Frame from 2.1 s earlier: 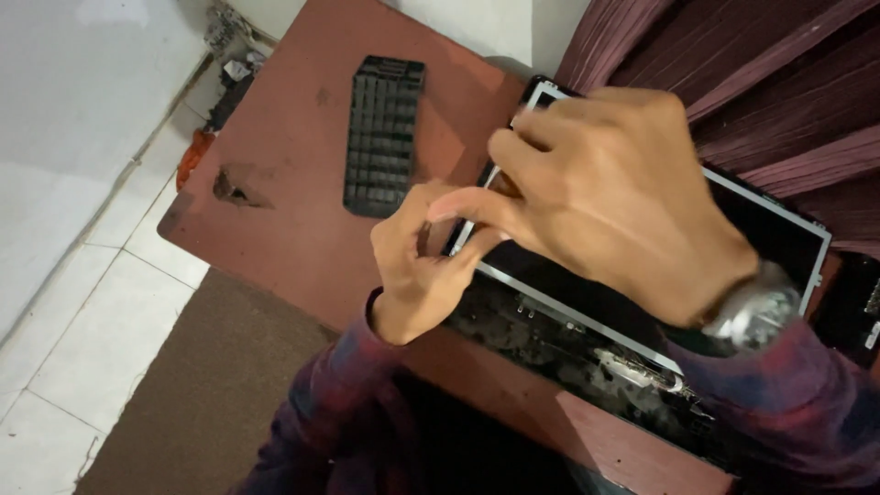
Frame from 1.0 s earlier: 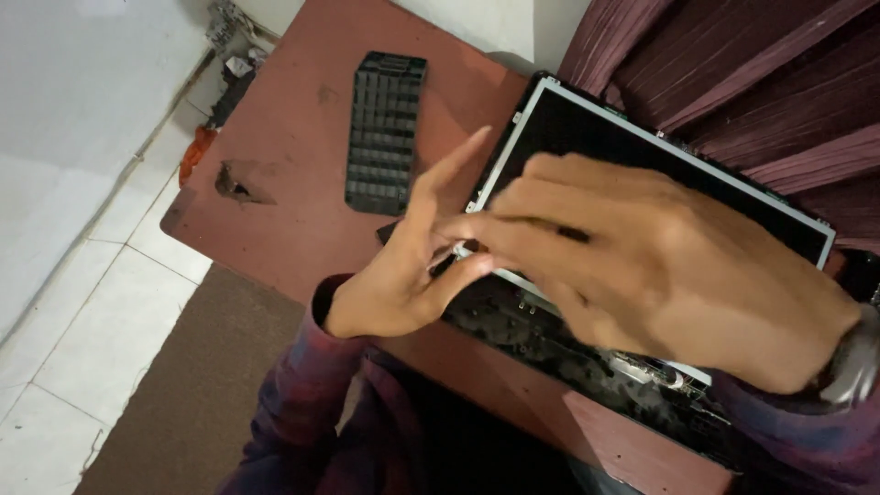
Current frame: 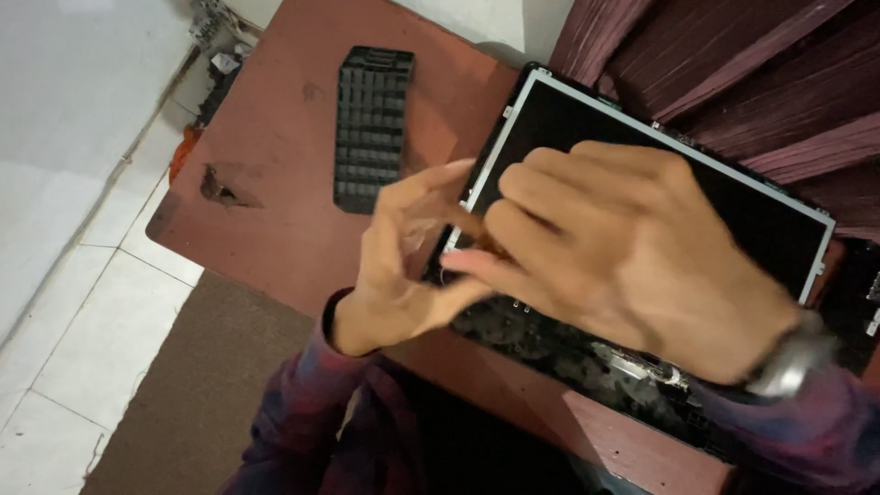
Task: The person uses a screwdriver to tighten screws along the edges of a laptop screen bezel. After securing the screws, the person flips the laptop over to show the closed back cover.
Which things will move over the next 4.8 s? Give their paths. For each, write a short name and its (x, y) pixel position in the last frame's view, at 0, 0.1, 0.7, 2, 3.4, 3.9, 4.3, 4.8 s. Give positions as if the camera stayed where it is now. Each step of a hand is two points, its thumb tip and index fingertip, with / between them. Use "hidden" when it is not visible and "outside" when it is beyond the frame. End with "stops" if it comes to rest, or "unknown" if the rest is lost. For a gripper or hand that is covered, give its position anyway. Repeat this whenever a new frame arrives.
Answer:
orange-handled screwdriver: (492, 245) (490, 245) (478, 233) (634, 241) outside outside outside outside
left hand: (510, 264)/(402, 204) (495, 266)/(442, 175) (478, 262)/(440, 150) (488, 265)/(424, 153) (703, 370)/(732, 351) (687, 363)/(735, 345) (702, 384)/(770, 370) (753, 411)/(795, 394)
right hand: (452, 256)/(525, 247) (431, 266)/(536, 246) (427, 284)/(466, 213) (660, 249)/(675, 206) outside outside outside outside

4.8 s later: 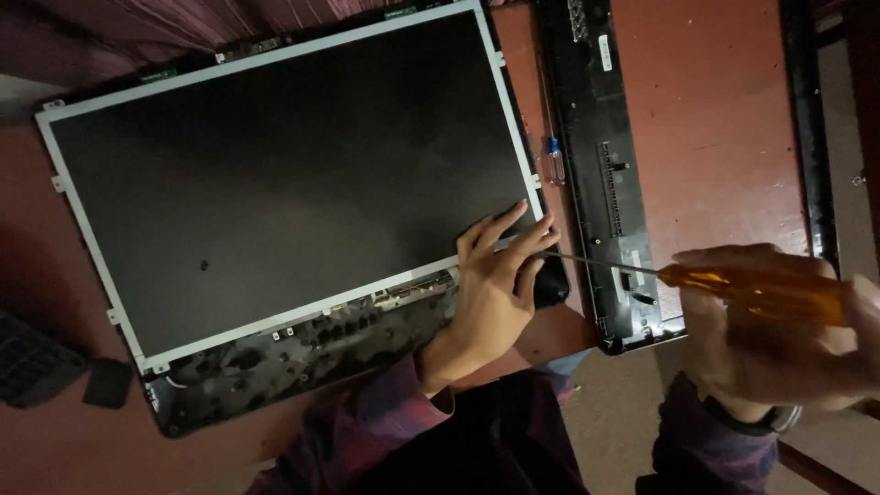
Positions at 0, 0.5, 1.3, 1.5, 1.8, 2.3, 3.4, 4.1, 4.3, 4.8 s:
orange-handled screwdriver: (687, 279) (675, 260) (639, 233) (635, 231) (650, 259) (652, 246) (649, 266) (662, 256) (667, 263) (653, 249)
left hand: (541, 257)/(549, 223) (543, 260)/(547, 219) (667, 313)/(645, 202) (663, 255)/(644, 169) (688, 295)/(695, 180) (666, 277)/(680, 158) (687, 288)/(712, 197) (694, 315)/(721, 177) (670, 280)/(712, 167) (672, 271)/(693, 165)
right hand: (715, 289)/(841, 286) (687, 264)/(803, 253) (639, 249)/(693, 182) (674, 263)/(699, 191) (618, 283)/(724, 234) (632, 285)/(703, 240) (643, 271)/(784, 270) (667, 275)/(741, 255) (643, 293)/(736, 234) (612, 268)/(690, 224)

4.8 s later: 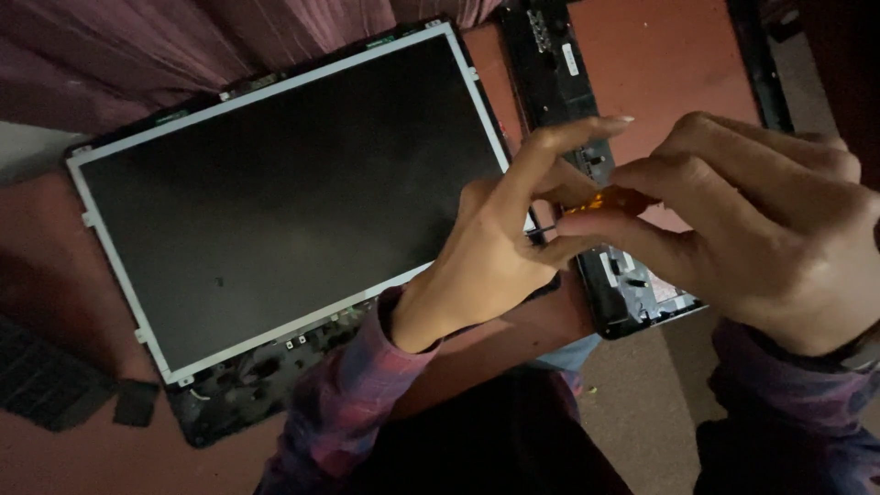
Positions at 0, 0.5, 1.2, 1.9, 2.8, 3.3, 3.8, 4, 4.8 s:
orange-handled screwdriver: (594, 205) (381, 234) (293, 258) (531, 255) (547, 255) (580, 245) (617, 256) (666, 226) (729, 167)
tiny black screw: hidden hidden hidden (283, 309) (309, 314) (377, 306) (414, 256) (436, 229) (511, 134)
left hand: (616, 225)/(611, 128) (240, 312)/(244, 286) (220, 315)/(197, 305) (276, 319)/(263, 302) (312, 321)/(310, 308) (377, 313)/(373, 301) (416, 265)/(412, 252) (469, 219)/(469, 209) (504, 144)/(519, 118)
right hand: (563, 227)/(620, 179) (417, 249)/(413, 217) (333, 264)/(340, 221) (596, 254)/(558, 270) (619, 229)/(634, 213) (643, 220)/(639, 220) (701, 247)/(718, 233) (756, 220)/(776, 209) (845, 187)/(839, 160)

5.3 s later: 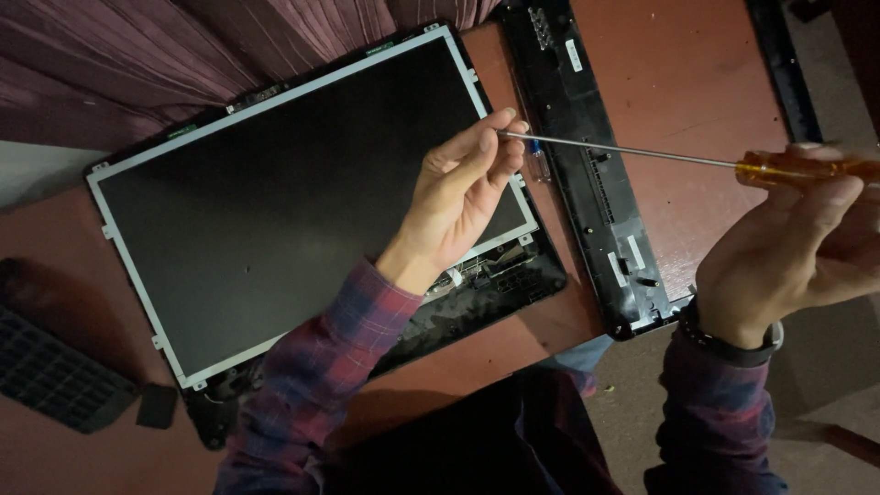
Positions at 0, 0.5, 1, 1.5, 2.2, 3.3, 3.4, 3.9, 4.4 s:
orange-handled screwdriver: (729, 165) (750, 161) (730, 153) (685, 130) (733, 170) (778, 168) (764, 160) (715, 125) (739, 127)
tiny black screw: (500, 133) (534, 138) (539, 161) (533, 162) (497, 139) (556, 161) (556, 169) (539, 161) (532, 153)
left hand: (491, 144)/(507, 116) (527, 150)/(534, 130) (536, 177)/(539, 164) (528, 176)/(530, 157) (483, 147)/(487, 116) (552, 170)/(563, 154) (552, 173)/(566, 159) (529, 171)/(534, 151) (526, 165)/(528, 136)
right hand: (842, 189)/(874, 162) (879, 169)/(844, 155) (814, 138)/(842, 116) (715, 110)/(812, 59) (861, 189)/(869, 158) outside/(862, 156) outside/(834, 144) (769, 98)/(837, 76) (855, 105)/(776, 117)

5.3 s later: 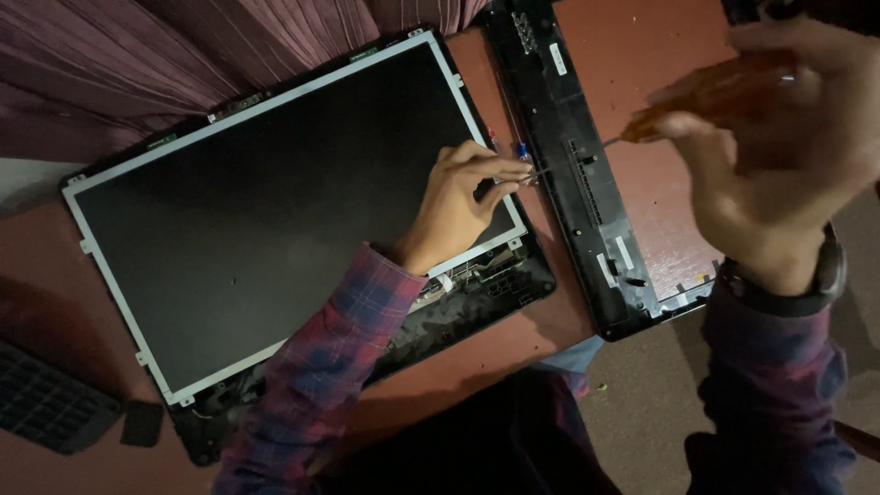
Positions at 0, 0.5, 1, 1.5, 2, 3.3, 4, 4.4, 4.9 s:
orange-handled screwdriver: (653, 124) (623, 119) (617, 111) (588, 121) (588, 101) (574, 137) (579, 116) (591, 136) (583, 139)
left hand: (518, 188)/(527, 171) (501, 187)/(521, 170) (497, 187)/(519, 173) (495, 185)/(522, 177) (594, 138)/(566, 129) (609, 145)/(599, 66) (605, 176)/(589, 42) (591, 168)/(588, 48) (588, 160)/(578, 46)
right hand: (662, 104)/(742, 49) (599, 112)/(678, 46) (587, 107)/(656, 45) (556, 121)/(604, 83) (502, 107)/(626, 97) (541, 123)/(641, 81) (594, 108)/(607, 99) (607, 135)/(604, 93) (617, 115)/(598, 103)

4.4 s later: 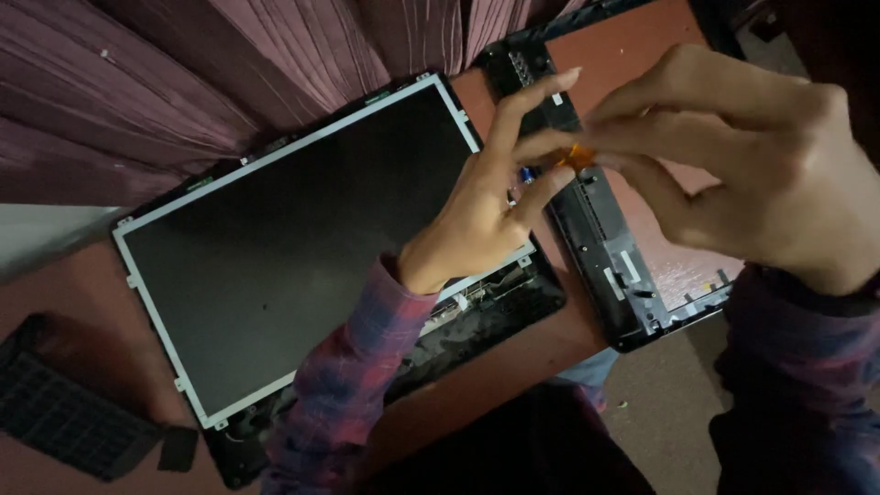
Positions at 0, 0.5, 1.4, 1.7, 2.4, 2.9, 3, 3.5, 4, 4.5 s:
orange-handled screwdriver: (575, 155) (568, 159) (571, 161) (565, 150) (514, 280) (457, 300) (465, 297) (489, 286) (489, 294) (498, 312)
tiny black screw: (264, 305) hidden hidden hidden (270, 312) (272, 313) (273, 310) (281, 294) (289, 278) (312, 323)
left hand: (578, 183)/(566, 83) (576, 176)/(558, 82) (578, 184)/(566, 86) (451, 230)/(452, 189) (258, 315)/(250, 323) (263, 326)/(256, 327) (264, 318)/(247, 301) (279, 276)/(272, 272) (283, 283)/(283, 279) (279, 331)/(285, 303)
right hand: (587, 153)/(581, 119) (595, 137)/(578, 128) (552, 133)/(624, 147) (545, 115)/(605, 122) (582, 283)/(583, 250) (497, 306)/(518, 274) (506, 296)/(527, 270) (533, 279)/(548, 262) (533, 286)/(548, 265) (554, 315)/(574, 294)

